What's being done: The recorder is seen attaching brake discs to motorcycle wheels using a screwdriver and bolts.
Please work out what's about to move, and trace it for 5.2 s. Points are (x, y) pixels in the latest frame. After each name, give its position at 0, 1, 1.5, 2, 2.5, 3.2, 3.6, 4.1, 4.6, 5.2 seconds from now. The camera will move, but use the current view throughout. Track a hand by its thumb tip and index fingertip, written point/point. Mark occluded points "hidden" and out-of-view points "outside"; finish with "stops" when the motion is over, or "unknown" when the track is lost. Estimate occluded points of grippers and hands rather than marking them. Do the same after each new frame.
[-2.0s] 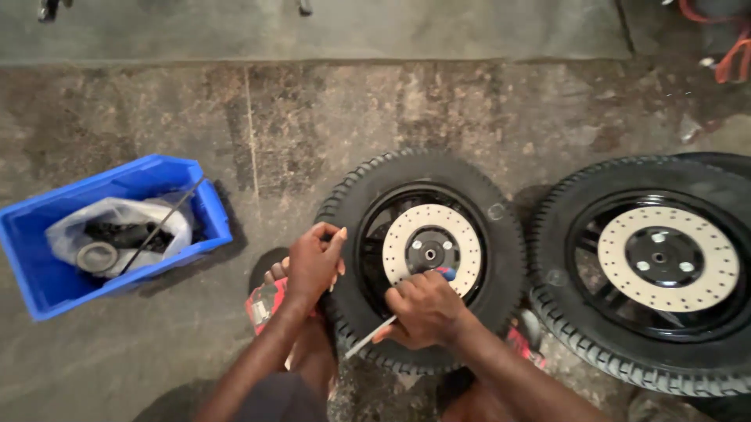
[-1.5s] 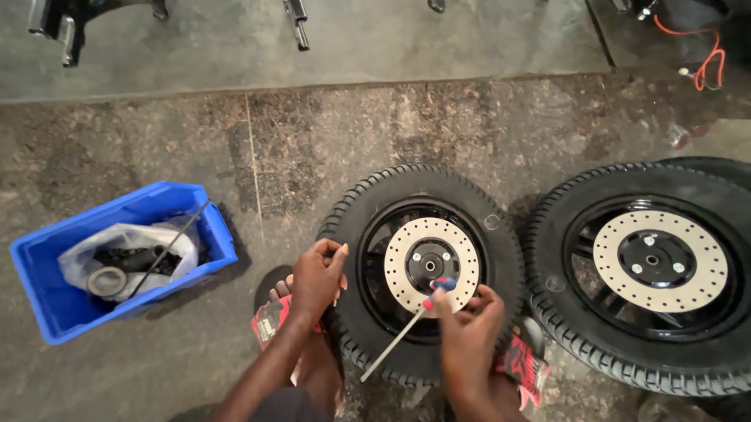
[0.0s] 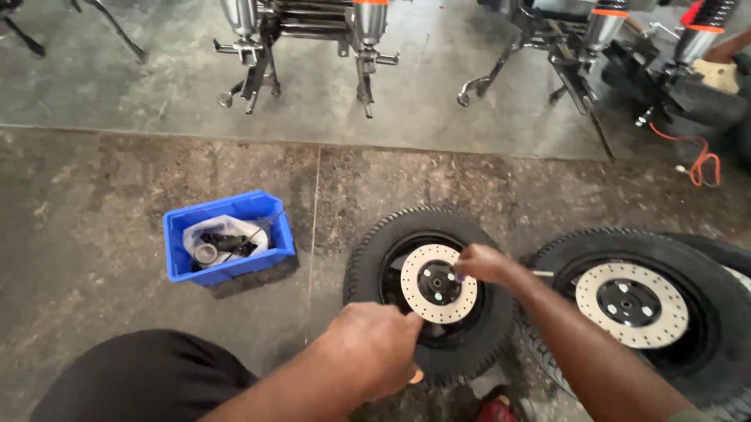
long hex key with blue and red handle: (499, 273) (491, 254) (482, 243) (497, 267) (500, 268) (498, 268) (499, 266) (503, 274) (497, 272) (506, 284)
left hand: (413, 373)/(395, 344) (465, 288)/(433, 245) (468, 285)/(434, 246) (460, 283)/(435, 245) (457, 278)/(435, 246) (493, 249)/(481, 263) (475, 248)/(474, 262) (474, 258)/(475, 272) stops
right hand: (456, 270)/(461, 276) (459, 278)/(464, 270) (449, 270)/(457, 269) (458, 280)/(463, 270) (454, 274)/(464, 270) (496, 264)/(517, 282) (486, 254)/(514, 279) (484, 276)/(487, 284) (485, 277)/(485, 284) (487, 282)/(508, 303)

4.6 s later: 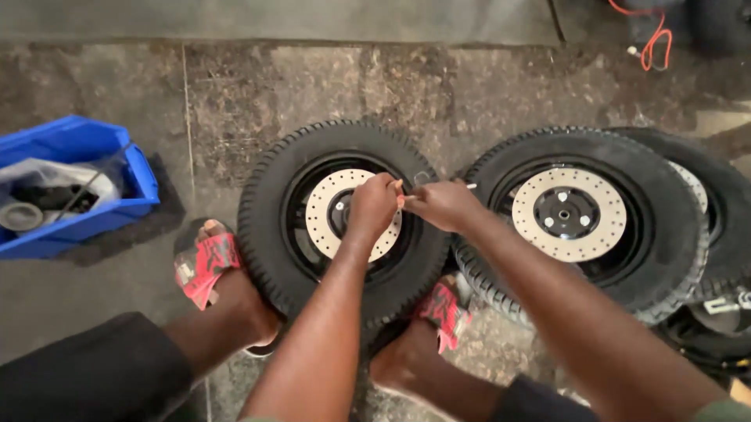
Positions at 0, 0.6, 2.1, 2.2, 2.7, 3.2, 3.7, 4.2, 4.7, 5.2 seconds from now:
long hex key with blue and red handle: (425, 196) (436, 210) (425, 230) (443, 212) (436, 223) (433, 222) (427, 205) (433, 208) (427, 211) (434, 201)
left hand: (394, 186)/(401, 199) (397, 187)/(404, 193) (401, 190)/(413, 176) (403, 192)/(415, 179) (399, 193)/(406, 186) (315, 200)/(311, 202) (330, 214)/(327, 203) (334, 216)/(330, 205) (331, 218)/(328, 206) (340, 215)/(335, 204)
right hand: (411, 205)/(414, 208) (414, 210)/(438, 228) (452, 231)/(449, 232) (444, 215)/(446, 250) (432, 192)/(432, 216) (392, 210)/(410, 225) (388, 200)/(410, 211) (387, 192)/(402, 208) (390, 192)/(408, 214) (411, 198)/(412, 220)

